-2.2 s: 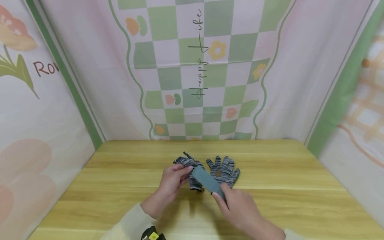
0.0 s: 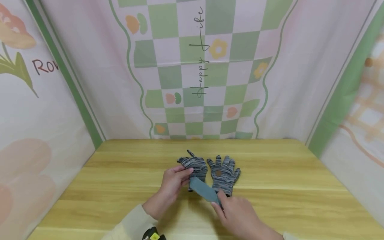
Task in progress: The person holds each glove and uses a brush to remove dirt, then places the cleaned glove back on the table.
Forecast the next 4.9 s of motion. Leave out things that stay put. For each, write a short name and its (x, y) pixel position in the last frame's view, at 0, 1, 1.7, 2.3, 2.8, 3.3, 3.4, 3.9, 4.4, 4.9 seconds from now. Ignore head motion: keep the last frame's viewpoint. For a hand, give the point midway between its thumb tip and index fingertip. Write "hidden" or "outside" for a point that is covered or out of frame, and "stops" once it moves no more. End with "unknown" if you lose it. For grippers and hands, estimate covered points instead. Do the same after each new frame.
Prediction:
blue-gray cleaning brush: (206, 191) (217, 181) (209, 185) (216, 194) (216, 178) (212, 182) (211, 183) (210, 187) (215, 191) (216, 175)
right hand: (223, 203) (233, 196) (225, 199) (231, 205) (231, 193) (226, 196) (226, 196) (226, 199) (230, 202) (231, 190)

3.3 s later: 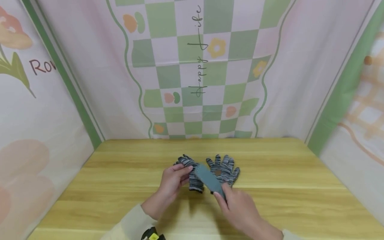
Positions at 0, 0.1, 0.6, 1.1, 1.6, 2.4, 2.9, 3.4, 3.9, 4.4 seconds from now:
gray striped knit glove: (193, 171) (193, 169) (192, 166) (192, 169) (192, 168) (192, 163) stops
blue-gray cleaning brush: (211, 181) (211, 183) (210, 186) (214, 190) (215, 175) (209, 183) (219, 183) (209, 179) (210, 185) (216, 190)
left hand: (198, 169) (198, 169) (196, 167) (197, 163) (198, 164) (196, 163) (195, 162) (199, 166) (196, 166) (196, 160)

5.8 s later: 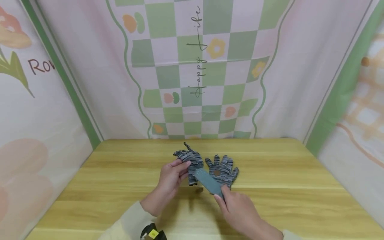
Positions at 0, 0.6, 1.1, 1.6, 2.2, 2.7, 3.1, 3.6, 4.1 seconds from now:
blue-gray cleaning brush: (210, 184) (218, 179) (211, 177) (209, 181) (209, 185) (219, 176) (213, 175) (209, 180) (209, 183)
right hand: (225, 197) (231, 194) (226, 191) (224, 196) (225, 199) (234, 192) (228, 191) (224, 195) (225, 198)

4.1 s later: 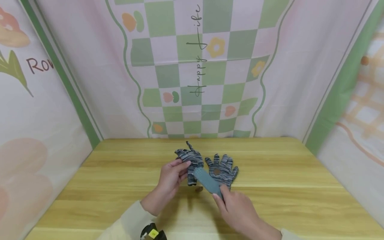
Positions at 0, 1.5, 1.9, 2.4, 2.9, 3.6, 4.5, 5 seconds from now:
blue-gray cleaning brush: (209, 183) (210, 180) (210, 183) (213, 186) (212, 174) (209, 181) (217, 181) (211, 173)
right hand: (225, 197) (225, 194) (225, 196) (228, 199) (226, 190) (224, 196) (230, 195) (225, 189)

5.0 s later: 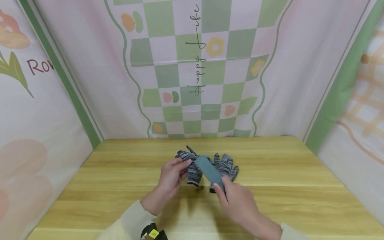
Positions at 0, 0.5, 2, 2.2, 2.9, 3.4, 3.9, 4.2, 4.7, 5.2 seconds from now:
blue-gray cleaning brush: (211, 173) (208, 178) (213, 171) (208, 176) (209, 181) (214, 183) (211, 171) (208, 176) (207, 182) (207, 189)
right hand: (225, 188) (223, 195) (226, 187) (223, 191) (223, 197) (228, 196) (226, 187) (223, 193) (223, 198) (222, 201)

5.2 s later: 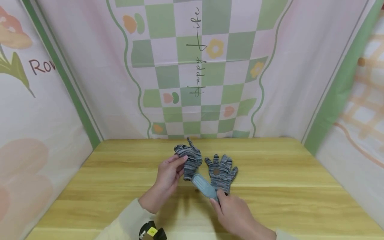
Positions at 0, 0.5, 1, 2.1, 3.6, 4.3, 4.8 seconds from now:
blue-gray cleaning brush: (206, 189) (217, 171) (208, 177) (204, 183) (206, 179) (215, 178) (219, 165)
right hand: (222, 201) (230, 188) (222, 192) (219, 197) (221, 194) (229, 193) (232, 180)

